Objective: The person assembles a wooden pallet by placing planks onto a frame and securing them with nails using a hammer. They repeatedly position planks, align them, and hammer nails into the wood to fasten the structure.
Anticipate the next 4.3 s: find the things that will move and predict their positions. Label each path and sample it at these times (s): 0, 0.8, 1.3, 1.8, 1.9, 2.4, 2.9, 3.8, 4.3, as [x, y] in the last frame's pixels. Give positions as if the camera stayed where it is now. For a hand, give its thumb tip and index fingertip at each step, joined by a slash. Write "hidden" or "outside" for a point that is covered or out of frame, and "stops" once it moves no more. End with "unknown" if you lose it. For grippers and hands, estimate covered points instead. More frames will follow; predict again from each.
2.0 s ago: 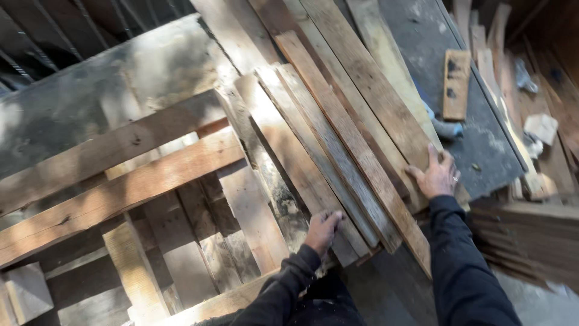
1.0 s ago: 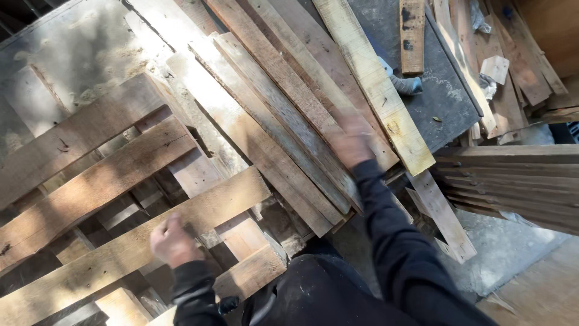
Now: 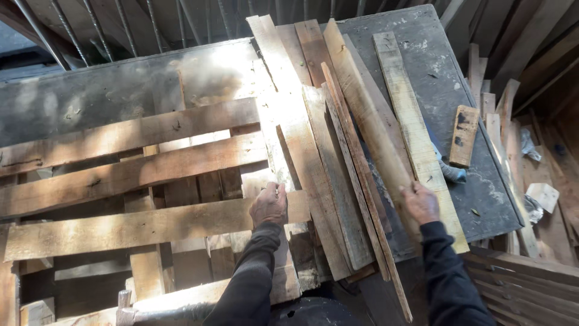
tan wooden plank with splintered marks: [158, 226] [132, 223] [132, 223] [155, 223] [159, 222] [136, 197] [147, 202] [151, 210] [153, 215]
pale yellow wooden plank: [375, 131] [180, 217] [104, 260] [120, 267] [120, 267] [120, 267] [120, 267] [149, 262] [156, 273]
left hand: [282, 186]/[277, 189] [179, 233]/[185, 227] [75, 284]/[79, 282] [130, 224]/[122, 207] [129, 220]/[119, 205] [88, 211]/[74, 208] [111, 236]/[82, 203] [136, 275]/[124, 246] [90, 253]/[85, 247]
right hand: [400, 187]/[408, 185] [281, 213]/[278, 199] [222, 236]/[214, 220] [223, 238]/[231, 212] [230, 232]/[238, 200] [202, 210]/[195, 179] [211, 214]/[203, 181] [200, 218]/[180, 201] [196, 200]/[185, 190]

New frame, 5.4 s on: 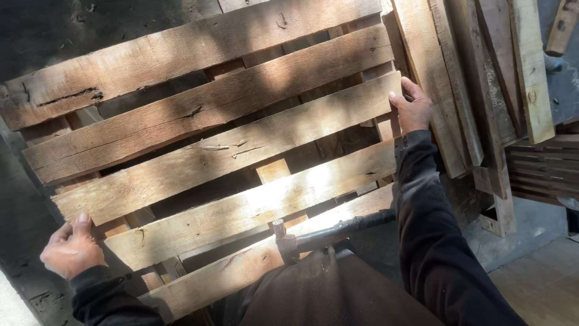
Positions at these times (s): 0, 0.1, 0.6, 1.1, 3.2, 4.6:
tan wooden plank with splintered marks: [240, 149] [240, 148] [256, 140] stops
pale yellow wooden plank: [267, 203] [267, 203] [279, 190] [273, 168] [274, 157] [270, 200]
left hand: [85, 221]/[74, 225] [86, 222]/[74, 227] [95, 252]/[78, 260] [112, 251]/[107, 245] [111, 232]/[99, 235] [161, 261]/[168, 262]
right hand: [392, 95]/[401, 78] [392, 96]/[403, 78] [394, 147]/[402, 130] [393, 127]/[396, 119] unknown

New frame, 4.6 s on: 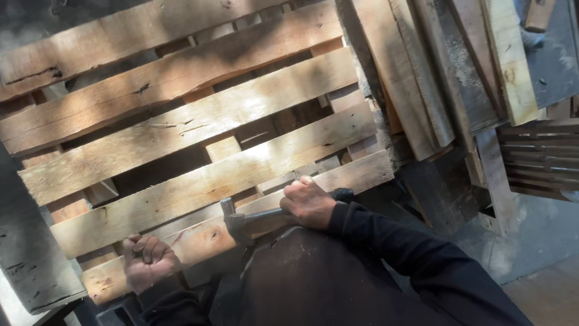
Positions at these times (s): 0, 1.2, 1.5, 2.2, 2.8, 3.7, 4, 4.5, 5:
tan wooden plank with splintered marks: [204, 120] [204, 120] [204, 120] [204, 120] [213, 123] [214, 136] stops
pale yellow wooden plank: [226, 179] [237, 173] [238, 177] [234, 179] [238, 175] stops
reddish-brown cracked plank: [181, 75] [181, 75] [181, 75] [181, 75] [181, 75] [181, 75] [181, 75] [193, 84] [193, 84]
claw hammer with black handle: [280, 214] [434, 75] stops
left hand: [123, 240]/[129, 241] [288, 194]/[262, 149] [287, 194]/[264, 153] [287, 194]/[264, 164] [251, 142]/[222, 96] [258, 150]/[229, 106] [261, 115]/[218, 72] [249, 96]/[216, 57] [252, 96]/[222, 56]
right hand: [288, 213]/[284, 205] [364, 131]/[366, 124] [368, 131]/[368, 125] [365, 128]/[365, 123] [348, 90]/[350, 87] [353, 97]/[355, 95] [344, 61]/[349, 51] [334, 50]/[337, 44] [339, 50]/[339, 47]

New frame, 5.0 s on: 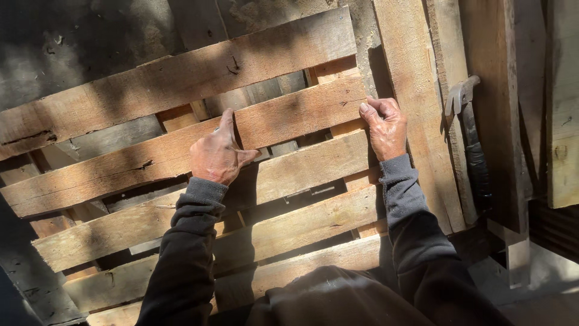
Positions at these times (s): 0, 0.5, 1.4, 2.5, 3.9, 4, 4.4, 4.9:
left hand: [259, 155]/[228, 110] [260, 159]/[226, 110] [252, 197]/[211, 157] [246, 211]/[214, 166] [220, 263]/[192, 225] [219, 260]/[192, 223] [195, 239]/[194, 222] [314, 198]/[324, 192]
right hand: [362, 107]/[364, 101] [362, 107]/[363, 101] [372, 136]/[376, 131] [382, 147]/[379, 144] [386, 195]/[386, 190] [385, 194]/[385, 189] [383, 189]/[383, 181] [390, 187]/[385, 169]

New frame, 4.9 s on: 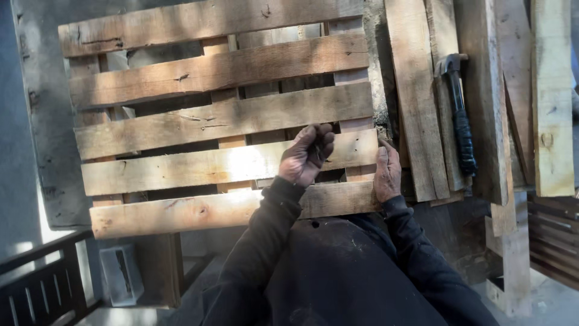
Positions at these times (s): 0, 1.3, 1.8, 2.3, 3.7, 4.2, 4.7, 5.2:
claw hammer with black handle: [459, 110] [409, 111] [408, 100] [415, 98] [395, 98] [389, 147] [395, 152] [397, 145]
left hand: [311, 129]/[321, 127] [360, 70]/[361, 62] [361, 72]/[363, 62] [324, 60]/[326, 57] [329, 52]/[333, 52] [330, 84]/[335, 87] [361, 92]/[360, 88] [355, 88]/[356, 83]
right hand: [383, 149]/[382, 140] [406, 151]/[403, 153] [408, 133]/[405, 143] [419, 130]/[408, 137] [400, 130]/[402, 141] [390, 173]/[394, 181] [395, 183]/[393, 188] [397, 173]/[395, 186]

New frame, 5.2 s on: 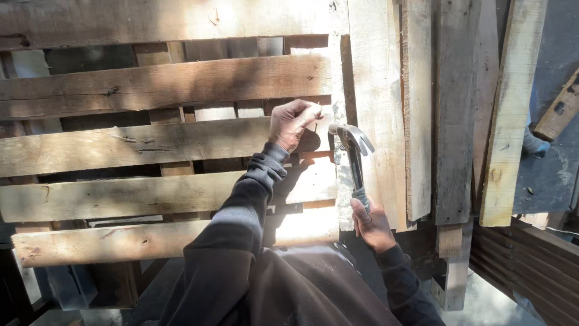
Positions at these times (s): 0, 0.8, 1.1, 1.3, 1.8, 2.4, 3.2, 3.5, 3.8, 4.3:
claw hammer with black handle: [356, 170] [358, 189] [350, 175] [359, 186] [364, 174] [382, 149] [476, 207] [390, 150] [359, 152] [411, 173]
left hand: [316, 108]/[319, 103] [317, 113]/[314, 111] [319, 114]/[318, 110] [322, 116]/[321, 110] [325, 119]/[326, 111] [292, 90]/[294, 91] [287, 93]/[285, 89] [281, 88]/[287, 89] [273, 81]/[280, 82] [268, 189]/[259, 178]
right hand: [353, 201]/[352, 209] [353, 222]/[353, 225] [351, 216]/[351, 212] [350, 215]/[355, 218] [354, 206]/[356, 202] [397, 191]/[384, 193] [446, 197]/[431, 189] [377, 198]/[378, 191] [365, 185]/[367, 190] [370, 196]/[377, 187]

